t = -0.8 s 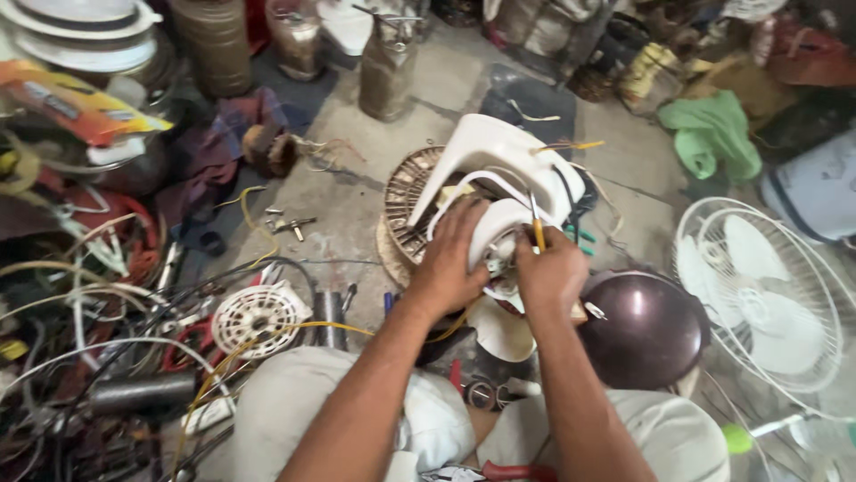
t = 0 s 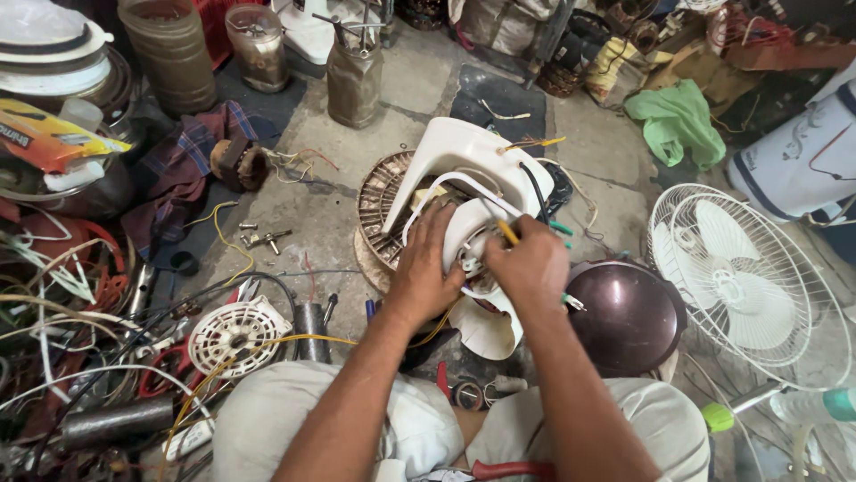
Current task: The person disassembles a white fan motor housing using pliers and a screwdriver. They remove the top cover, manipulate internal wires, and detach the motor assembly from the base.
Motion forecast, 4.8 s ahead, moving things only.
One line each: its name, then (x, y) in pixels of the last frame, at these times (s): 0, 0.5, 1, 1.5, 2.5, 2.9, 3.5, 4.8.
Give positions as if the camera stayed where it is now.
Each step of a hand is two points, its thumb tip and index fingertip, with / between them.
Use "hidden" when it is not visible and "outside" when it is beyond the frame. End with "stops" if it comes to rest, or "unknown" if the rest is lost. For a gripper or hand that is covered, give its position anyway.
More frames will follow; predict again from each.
green-handled screwdriver with yellow shaft: (511, 236) (510, 418) (505, 342) (497, 331) (500, 335) (507, 325) (516, 317) (521, 314)
left hand: (456, 266)/(445, 204) (415, 273)/(426, 265) (463, 281)/(441, 247) (463, 276)/(431, 244) (464, 278)/(424, 241) stops
right hand: (497, 236)/(515, 232) (484, 401)/(476, 398) (498, 362)/(503, 328) (494, 348)/(494, 318) (513, 336)/(508, 345) (519, 323)/(511, 330) (533, 329)/(543, 321) (553, 339)/(555, 316)

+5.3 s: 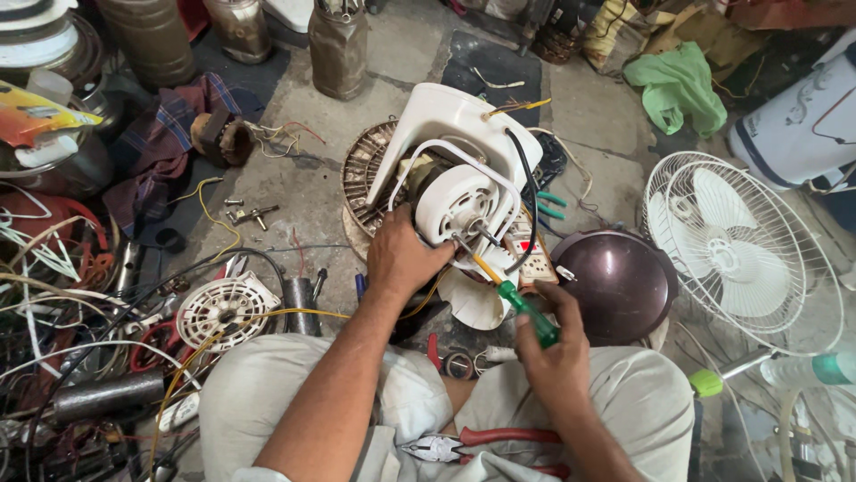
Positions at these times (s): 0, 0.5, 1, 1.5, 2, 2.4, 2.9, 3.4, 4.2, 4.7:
green-handled screwdriver with yellow shaft: (506, 288) (503, 287) (482, 266) (552, 333) (514, 373) (487, 401) (471, 383) stops
left hand: (451, 246)/(410, 211) (456, 251)/(402, 203) (456, 248)/(434, 219) (456, 248)/(460, 237) (451, 246)/(454, 239) (454, 237)/(451, 231) (448, 245)/(450, 235) (360, 212)/(374, 211) (431, 206)/(418, 198) (277, 178)/(278, 169)
right hand: (526, 314)/(540, 287) (502, 302)/(509, 260) (486, 271)/(497, 270) (484, 276)/(482, 263) (491, 286)/(493, 271) (484, 403)/(486, 379) (484, 319)/(493, 299) (475, 228)/(477, 222) (479, 219)/(467, 239) (486, 239)/(464, 248)

